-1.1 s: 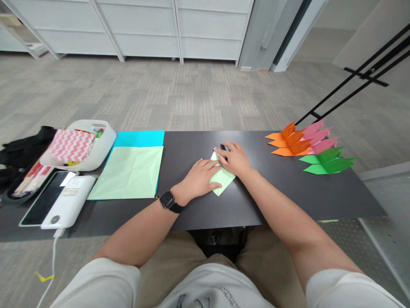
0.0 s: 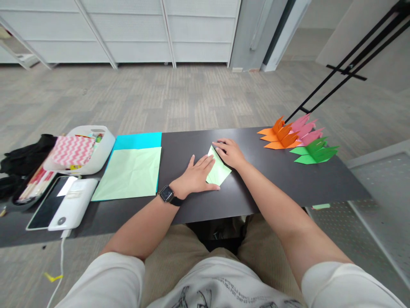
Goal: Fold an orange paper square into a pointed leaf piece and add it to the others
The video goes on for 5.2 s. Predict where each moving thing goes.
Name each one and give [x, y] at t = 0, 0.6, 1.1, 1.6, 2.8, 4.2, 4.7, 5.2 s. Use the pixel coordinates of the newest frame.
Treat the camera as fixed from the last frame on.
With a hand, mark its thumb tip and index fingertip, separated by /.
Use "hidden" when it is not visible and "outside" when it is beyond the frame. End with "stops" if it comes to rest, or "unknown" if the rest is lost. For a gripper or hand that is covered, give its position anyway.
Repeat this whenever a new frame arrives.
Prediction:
light green folded paper: [218, 169] [214, 164] [215, 163] [214, 162] [208, 159] [206, 155] [213, 157] [209, 156]
left hand: [220, 187]/[217, 160] [212, 169]/[212, 157] [212, 169]/[210, 150] [212, 166]/[206, 144] [201, 156]/[206, 155] [205, 163]/[206, 161] [199, 165]/[211, 166] [208, 164]/[212, 159]
right hand: [217, 148]/[212, 144] [221, 145]/[219, 143] [221, 146]/[218, 144] [218, 156]/[214, 143] [218, 162]/[208, 161] [220, 147]/[217, 143] [225, 149]/[220, 143] [218, 155]/[212, 150]

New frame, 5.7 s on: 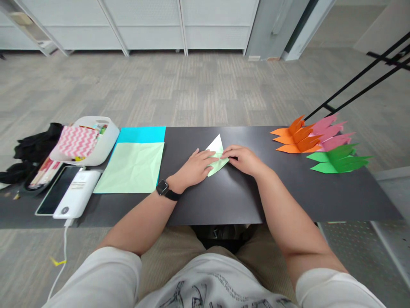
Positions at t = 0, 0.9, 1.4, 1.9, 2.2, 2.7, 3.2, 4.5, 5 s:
left hand: [211, 167]/[220, 160] [214, 165]/[217, 167] [214, 170]/[214, 168] [214, 172]/[220, 164] [215, 171]/[220, 161] [213, 167]/[220, 160] [211, 165]/[219, 160] [217, 175]/[219, 159] [220, 172]/[220, 154]
right hand: [230, 159]/[220, 161] [223, 158]/[222, 159] [222, 158]/[218, 156] [222, 155]/[223, 146] [221, 152]/[224, 142] [222, 154]/[224, 143] [216, 169]/[218, 146] [226, 152]/[233, 138] [222, 156]/[224, 151]

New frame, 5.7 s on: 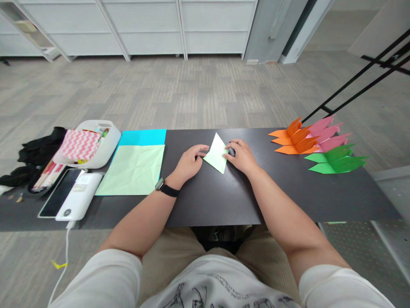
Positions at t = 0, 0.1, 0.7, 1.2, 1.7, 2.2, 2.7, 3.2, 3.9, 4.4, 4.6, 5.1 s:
left hand: [198, 160]/[208, 149] [200, 159]/[209, 148] [204, 159]/[211, 154] [208, 163]/[207, 162] [205, 159]/[204, 159] [204, 155]/[204, 154] [208, 163]/[215, 160] [210, 167]/[216, 160] [212, 175]/[216, 171] [212, 182]/[215, 181] [211, 167]/[216, 166] [211, 177]/[217, 175]
right hand: [224, 155]/[225, 150] [225, 155]/[225, 150] [221, 157]/[220, 152] [219, 164]/[215, 160] [216, 167]/[213, 162] [216, 166]/[210, 163] [221, 161]/[217, 156] [221, 160]/[218, 157] [221, 160]/[215, 156] stops

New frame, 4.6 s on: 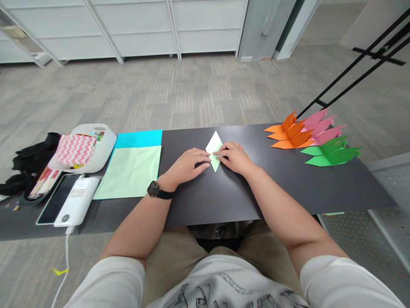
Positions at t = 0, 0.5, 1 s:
left hand: [209, 165]/[214, 164] [209, 175]/[215, 173] [211, 171]/[215, 168]

